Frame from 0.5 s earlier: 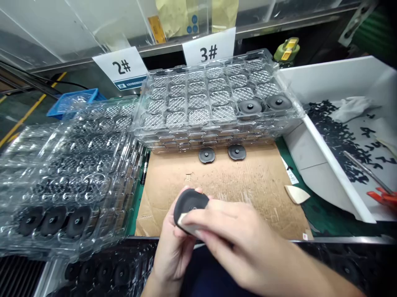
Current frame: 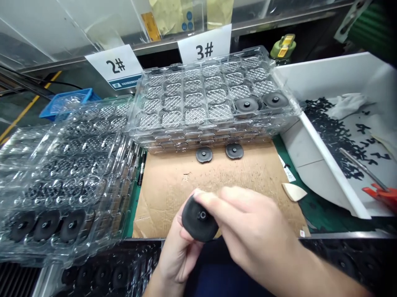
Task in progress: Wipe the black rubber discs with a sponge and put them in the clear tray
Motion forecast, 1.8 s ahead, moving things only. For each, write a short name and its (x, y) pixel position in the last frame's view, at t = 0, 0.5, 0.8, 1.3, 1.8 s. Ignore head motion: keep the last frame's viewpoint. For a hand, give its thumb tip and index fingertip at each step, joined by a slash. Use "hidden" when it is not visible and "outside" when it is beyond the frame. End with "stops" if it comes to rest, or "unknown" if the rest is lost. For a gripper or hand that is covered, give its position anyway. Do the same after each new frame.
black rubber disc: (201, 217) (200, 223) (193, 219) (203, 225) hidden
cream wedge sponge: (197, 193) (189, 189) (215, 200) (190, 208) (175, 212)
left hand: (195, 222)/(192, 194) (188, 230)/(199, 198) (177, 226)/(192, 197) (192, 229)/(202, 200) unknown
right hand: (215, 216)/(196, 211) (214, 197)/(194, 194) (225, 200)/(213, 194) (209, 221)/(186, 219) (200, 215)/(180, 211)

